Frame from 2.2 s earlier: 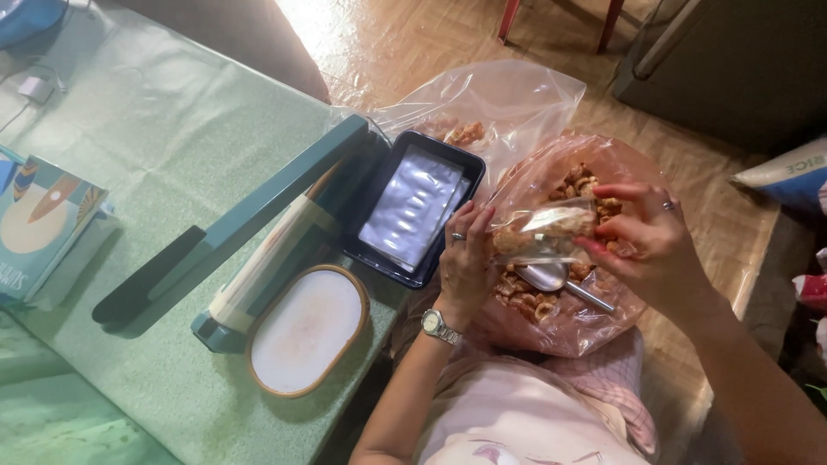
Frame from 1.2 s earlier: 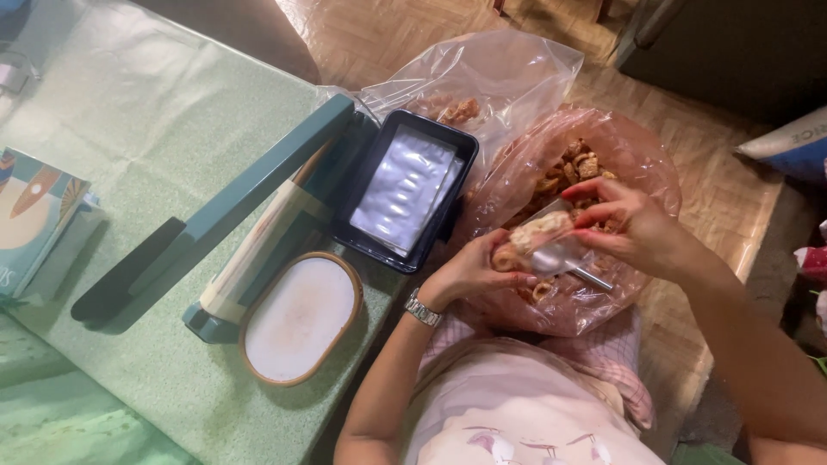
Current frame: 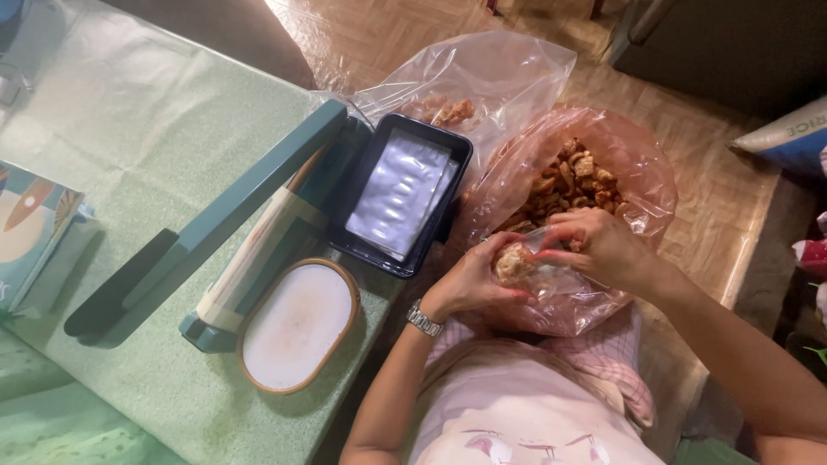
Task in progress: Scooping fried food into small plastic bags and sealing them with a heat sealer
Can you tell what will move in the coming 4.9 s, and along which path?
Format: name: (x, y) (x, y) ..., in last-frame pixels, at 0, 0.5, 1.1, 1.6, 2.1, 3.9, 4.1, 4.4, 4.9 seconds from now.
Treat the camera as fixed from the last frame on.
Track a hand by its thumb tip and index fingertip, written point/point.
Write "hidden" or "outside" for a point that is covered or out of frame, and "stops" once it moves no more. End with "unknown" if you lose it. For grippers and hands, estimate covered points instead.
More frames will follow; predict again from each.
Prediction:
small clear plastic bag of fried snacks: (519, 261) (507, 257) (319, 291) (264, 319) (273, 333) (314, 281) (290, 294) stops
teal heat sealer with hinged arm: (220, 217) (220, 217) (220, 217) (220, 217) (220, 217) (249, 208) (273, 200) (291, 195) (255, 212)
left hand: (532, 307)/(530, 240) (515, 291)/(515, 232) (345, 332)/(252, 290) (242, 322)/(228, 299) (219, 347)/(226, 347) (218, 267)/(233, 245) (193, 264)/(191, 257) (106, 268)/(107, 248) (104, 269)/(62, 257)
right hand: (539, 258)/(542, 258) (530, 240)/(532, 227) (352, 288)/(299, 243) (271, 297)/(258, 282) (287, 299)/(280, 303) (94, 265)/(86, 224) (144, 280)/(137, 244) (172, 275)/(175, 252) (155, 278)/(148, 268)

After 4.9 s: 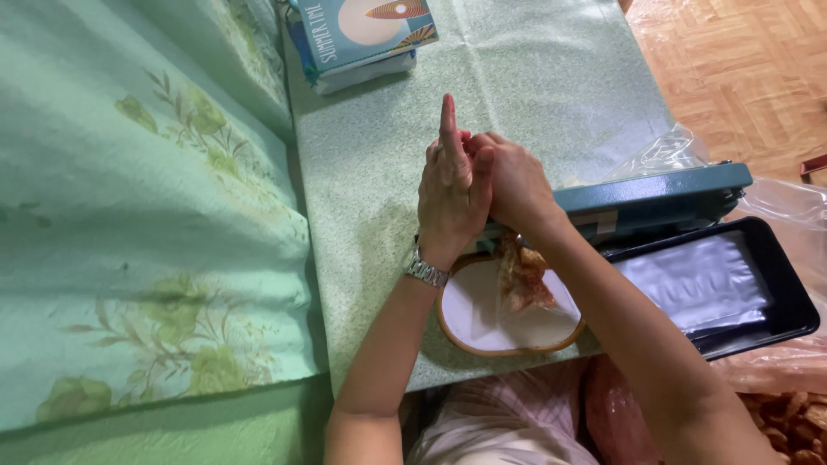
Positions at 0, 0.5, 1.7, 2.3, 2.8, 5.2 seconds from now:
small clear plastic bag of fried snacks: (525, 276) (531, 273) (521, 280) (676, 372) outside hidden
metal scoop: (711, 448) (711, 448) (711, 448) (711, 448) (711, 448) (715, 409)
teal heat sealer with hinged arm: (594, 196) (590, 200) (612, 193) (604, 186) stops
left hand: (494, 145)/(449, 96) (513, 152)/(469, 102) (592, 134)/(557, 61) (654, 393)/(658, 339) (738, 398)/(763, 346) (619, 412)/(627, 407)
right hand: (464, 166)/(459, 151) (561, 265)/(553, 250) (534, 293)/(527, 254) (641, 394)/(671, 346) outside (777, 436)/(765, 415)

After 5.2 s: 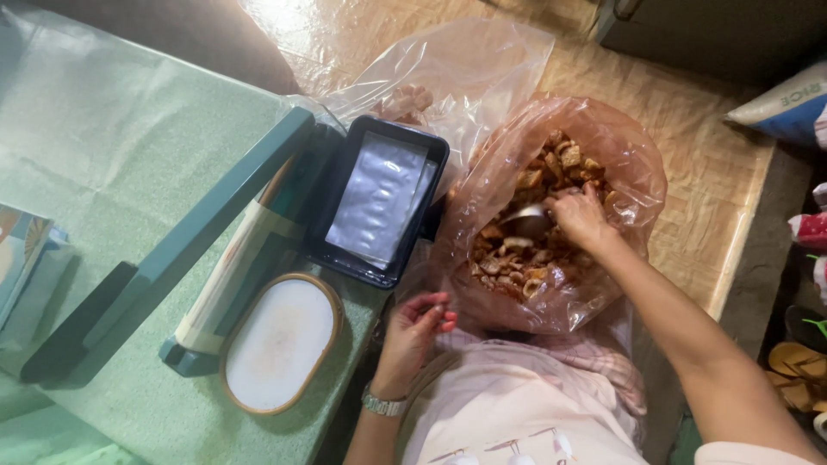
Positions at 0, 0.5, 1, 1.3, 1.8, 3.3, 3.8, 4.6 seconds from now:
small clear plastic bag of fried snacks: (433, 300) (447, 280) (439, 283) (439, 277) (456, 263) (534, 238) stops
metal scoop: (530, 217) (538, 241) (520, 252) (521, 250) (533, 236) (576, 232) (578, 231) (583, 228)
left hand: (443, 308)/(447, 299) (457, 285)/(454, 279) (449, 287)/(445, 282) (449, 282)/(445, 277) (460, 274)/(462, 268) (526, 228)/(531, 223) (530, 231)/(531, 225) (517, 228)/(520, 222)
right hand: (566, 196)/(556, 187) (554, 250)/(548, 241) (524, 258)/(518, 244) (527, 258)/(522, 247) (558, 253)/(557, 236) (612, 252)/(615, 241) (613, 245)/(620, 251) (633, 241)/(632, 256)

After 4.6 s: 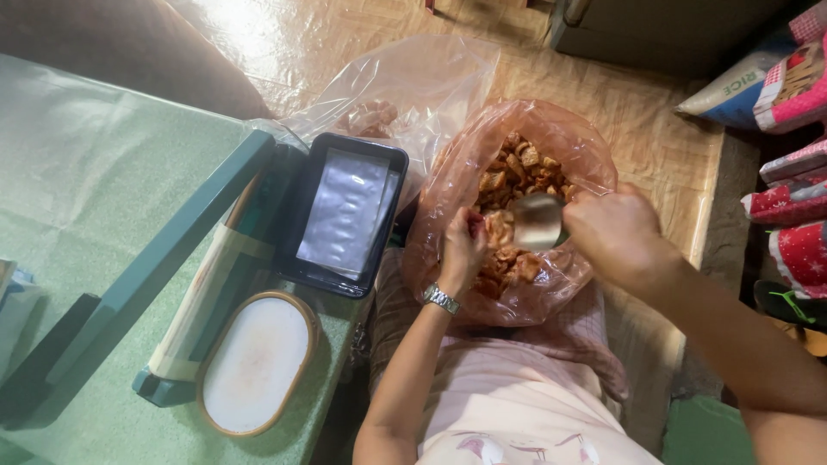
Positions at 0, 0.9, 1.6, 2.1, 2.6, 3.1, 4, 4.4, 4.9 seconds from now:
small clear plastic bag of fried snacks: (498, 235) (480, 237) (488, 266) (450, 219) (457, 233) (460, 228) (456, 230) (449, 231) (413, 266)
metal scoop: (538, 221) (508, 212) stops
golden fried snack piece: hidden hidden hidden hidden hidden (527, 194) (469, 227) hidden hidden
left hand: (482, 227)/(484, 221) (463, 221)/(463, 217) (468, 296)/(516, 253) (479, 255)/(454, 207) (473, 267)/(459, 228) (467, 251)/(442, 214) (447, 240)/(425, 215) (451, 238)/(423, 211) (412, 293)/(410, 227)
right hand: (585, 229)/(585, 243) (506, 225)/(515, 193) (471, 224)/(478, 227) (496, 236)/(492, 218) (485, 265)/(487, 250) (534, 206)/(528, 177) (482, 224)/(466, 211) (463, 227)/(452, 218) (450, 317)/(407, 185)

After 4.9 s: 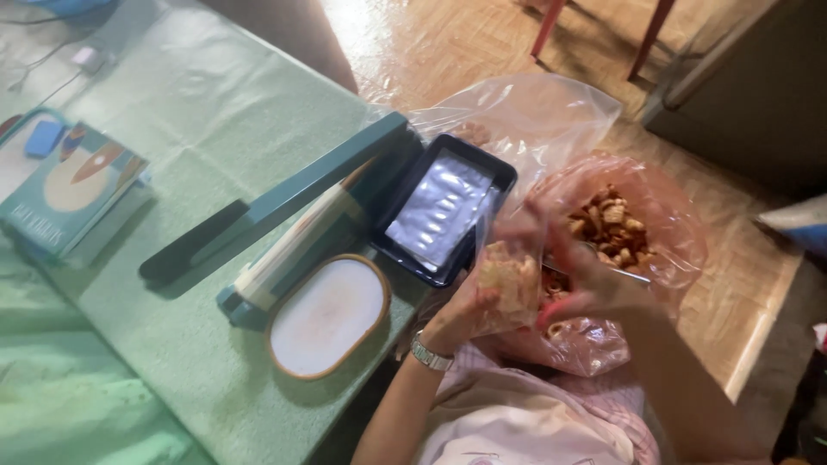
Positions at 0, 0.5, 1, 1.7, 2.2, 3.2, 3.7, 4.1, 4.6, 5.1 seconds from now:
small clear plastic bag of fried snacks: (507, 275) (342, 275) (323, 282) (298, 306) (328, 324) (326, 279) (355, 269) (331, 280) (322, 282) (322, 282)
teal heat sealer with hinged arm: (284, 195) (284, 195) (284, 195) (284, 195) (284, 195) (284, 195) (284, 195) (328, 195) (324, 194) (316, 204)
left hand: (506, 297)/(508, 240) (325, 319)/(314, 264) (306, 337)/(289, 283) (273, 301)/(260, 288) (280, 329)/(267, 341) (280, 255)/(275, 242) (261, 243)/(276, 229) (230, 237)/(246, 225) (179, 230)/(150, 214) (202, 221)/(162, 208)
right hand: (539, 330)/(535, 199) (360, 321)/(369, 214) (365, 276)/(333, 258) (303, 287)/(294, 278) (342, 274)/(343, 276) (328, 223)/(305, 219) (153, 197)/(131, 165) (194, 250)/(188, 216) (211, 262)/(206, 250) (329, 246)/(321, 235)

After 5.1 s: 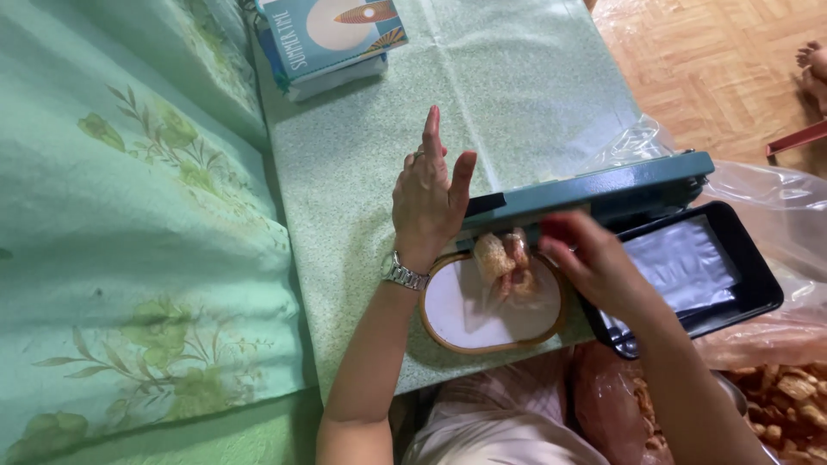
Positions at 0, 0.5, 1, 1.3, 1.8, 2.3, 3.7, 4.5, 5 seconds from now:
small clear plastic bag of fried snacks: (505, 267) (509, 265) (510, 270) (560, 317) (697, 354) outside hidden hidden hidden
teal heat sealer with hinged arm: (562, 195) (561, 195) (564, 185) (587, 189) (560, 175) stops
left hand: (478, 153)/(434, 109) (484, 157)/(447, 125) (522, 140)/(480, 107) (547, 222)/(512, 146) (696, 392)/(671, 310) (591, 307)/(620, 277) (614, 278)/(607, 278) (621, 285)/(621, 279) (628, 264)/(623, 263)
right hand: (544, 243)/(538, 224) (507, 242)/(505, 244) (519, 264)/(509, 242) (570, 344)/(566, 283) (700, 375)/(717, 342) outside (761, 259)/(757, 249) (650, 291)/(657, 298) (658, 288)/(664, 279)

